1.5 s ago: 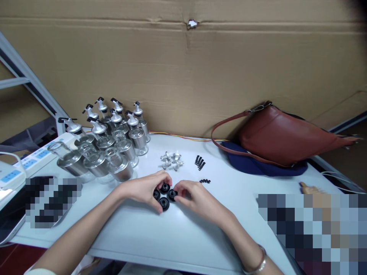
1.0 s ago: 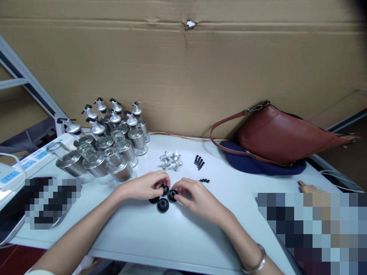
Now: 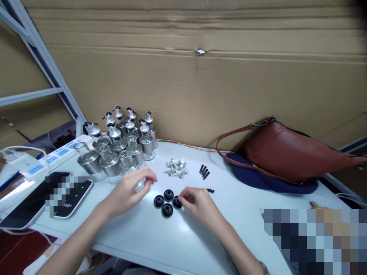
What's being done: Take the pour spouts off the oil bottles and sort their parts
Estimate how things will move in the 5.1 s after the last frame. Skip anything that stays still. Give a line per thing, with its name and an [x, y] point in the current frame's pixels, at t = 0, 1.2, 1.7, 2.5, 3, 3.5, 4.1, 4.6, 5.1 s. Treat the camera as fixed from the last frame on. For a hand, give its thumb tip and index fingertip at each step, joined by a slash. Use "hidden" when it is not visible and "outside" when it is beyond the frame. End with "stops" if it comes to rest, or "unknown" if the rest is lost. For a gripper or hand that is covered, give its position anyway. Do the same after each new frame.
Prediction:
glass oil bottle with steel sleeve: [119, 147] hidden [194, 256] [195, 244] [200, 256] [199, 256] [182, 262] [100, 183] [112, 158]
silver pour spout body: [115, 132] hidden [200, 256] [206, 240] [212, 246] [216, 257] [240, 219] [217, 219] [211, 220]
black spout lever: [111, 125] hidden [204, 246] [214, 234] [220, 234] [228, 249] [248, 214] [221, 213] [216, 214]
black round stopper: hidden hidden hidden hidden hidden hidden [234, 229] [215, 229] [209, 227]
right hand: [181, 198]/[179, 203] [196, 186]/[192, 187] [226, 253]/[216, 227] [210, 258]/[197, 219] [223, 267]/[203, 226] outside/[207, 238] [246, 222]/[230, 214] [223, 221]/[213, 215] [217, 220]/[215, 215]

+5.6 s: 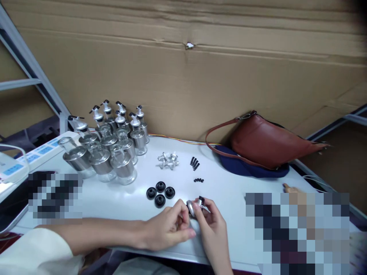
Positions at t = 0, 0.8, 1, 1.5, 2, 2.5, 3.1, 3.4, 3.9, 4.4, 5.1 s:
silver pour spout body: [193, 209] [195, 213] [192, 207] [192, 207] [186, 212] [185, 215] [186, 218] [187, 218] [188, 218] [186, 215] [186, 230]
black spout lever: [202, 201] [200, 202] [196, 197] [198, 198] [194, 206] [191, 209] [191, 213] [192, 212] [193, 211] [195, 210] [196, 206]
black round stopper: [189, 209] [191, 219] [188, 212] [188, 213] hidden hidden hidden hidden hidden hidden hidden
left hand: [194, 232]/[184, 222] [199, 226]/[193, 232] [198, 218]/[191, 228] [198, 227]/[191, 219] [196, 218]/[187, 229] [195, 223]/[186, 229] [195, 222]/[186, 239] [194, 220]/[185, 240] [194, 218]/[186, 240] [197, 227]/[187, 231] [190, 255]/[183, 249]
right hand: [193, 204]/[195, 202] [198, 207]/[198, 204] [199, 208]/[195, 197] [201, 210]/[197, 202] [195, 214]/[196, 202] [193, 212]/[183, 201] [192, 214]/[184, 211] [193, 215]/[184, 212] [194, 214]/[186, 213] [192, 212]/[188, 205] [200, 213]/[195, 230]

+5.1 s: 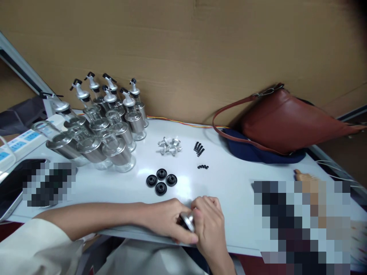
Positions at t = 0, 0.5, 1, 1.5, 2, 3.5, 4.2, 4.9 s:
silver pour spout body: [188, 221] [186, 201] [186, 200] [184, 195] [185, 195] [186, 193] [187, 198] [187, 198]
black spout lever: [200, 197] [200, 193] [211, 156] [206, 153] [201, 153] [205, 153] stops
small black spout cap: hidden [194, 189] [194, 193] [192, 188] [193, 186] [191, 180] [210, 155] [210, 166]
black round stopper: hidden [181, 206] [179, 202] [178, 197] [179, 198] hidden hidden hidden
left hand: [192, 246]/[184, 239] [202, 220]/[188, 198] [191, 217]/[186, 196] [185, 212]/[183, 190] [198, 208]/[186, 191] [197, 203]/[192, 198] [198, 211]/[192, 202] [199, 213]/[192, 202]
right hand: [205, 207]/[198, 221] [207, 195]/[202, 196] [215, 158]/[210, 159] [214, 156]/[206, 151] [210, 154]/[202, 151] [187, 175]/[196, 195] [211, 155]/[209, 156] [213, 169]/[212, 169]

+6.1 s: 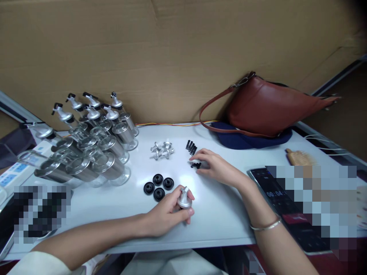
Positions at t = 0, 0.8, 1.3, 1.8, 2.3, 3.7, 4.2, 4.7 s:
silver pour spout body: [184, 199] [185, 199] [184, 198] [184, 183] [175, 180] [176, 144] [166, 147] [165, 146]
black round stopper: hidden hidden [182, 205] [178, 186] [169, 181] [108, 176] [146, 169] [147, 176]
left hand: [197, 212]/[191, 202] [196, 212]/[191, 202] [197, 211]/[190, 201] [186, 191]/[180, 182] [172, 179]/[163, 188] [114, 178]/[116, 172] [141, 172]/[149, 166] [150, 184]/[156, 165]
right hand: [199, 169]/[190, 163] [198, 168]/[196, 165] [190, 168]/[192, 169] [183, 175]/[192, 185] [176, 183]/[177, 189] [176, 146]/[177, 154] [165, 146]/[163, 143] [171, 184]/[171, 167]

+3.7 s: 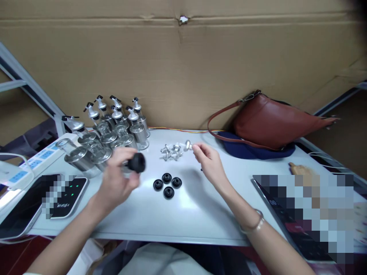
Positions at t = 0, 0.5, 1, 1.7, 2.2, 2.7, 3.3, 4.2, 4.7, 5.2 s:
silver pour spout body: [188, 146] [176, 149] stops
black round stopper: [137, 163] [158, 166] [158, 173] hidden hidden hidden [162, 177] stops
glass oil bottle with steel sleeve: [90, 140] [90, 140] [90, 140] [90, 140] [90, 140] [90, 140] [90, 140] [30, 151] [68, 164] [63, 195]
silver pour spout with black lever: [76, 125] [76, 125] [76, 125] [76, 125] [76, 125] [76, 125] [76, 125] outside [36, 138] outside
left hand: [140, 165]/[141, 161] [153, 168]/[161, 164] [160, 180]/[166, 164] [170, 206]/[174, 175] [172, 205]/[176, 169] [171, 202]/[175, 170] [45, 136]/[24, 122] outside [20, 141]/[40, 135] [1, 198]/[17, 178]
right hand: [189, 147]/[188, 155] [175, 148]/[173, 145] [181, 181]/[180, 166] [176, 199]/[175, 179] [177, 198]/[182, 177] [177, 198]/[179, 181] [190, 198]/[197, 178] [189, 198]/[190, 183] [188, 198]/[188, 184] [194, 197]/[195, 185]

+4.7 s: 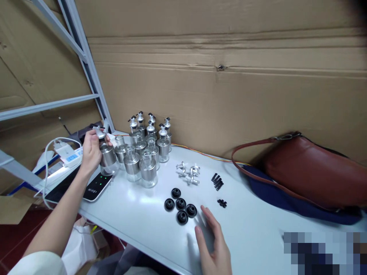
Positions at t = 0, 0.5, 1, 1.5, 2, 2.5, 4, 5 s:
glass oil bottle with steel sleeve: [108, 157] [106, 179] [182, 261] [210, 268] [210, 268] [216, 271] [118, 158] [131, 144]
silver pour spout with black lever: [99, 134] [82, 163] [186, 253] [226, 264] [230, 260] outside [224, 226] [220, 226]
left hand: [93, 134]/[101, 132] [86, 168]/[92, 158] outside/[199, 240] outside/[236, 253] outside/[231, 263] outside [110, 141]/[115, 143] [221, 235]/[211, 232]
right hand: [199, 225]/[202, 210] [207, 227]/[209, 214] outside/[203, 245] outside/[219, 240] outside/[225, 248] outside/[286, 255] [224, 230]/[220, 222] [218, 232]/[221, 225]

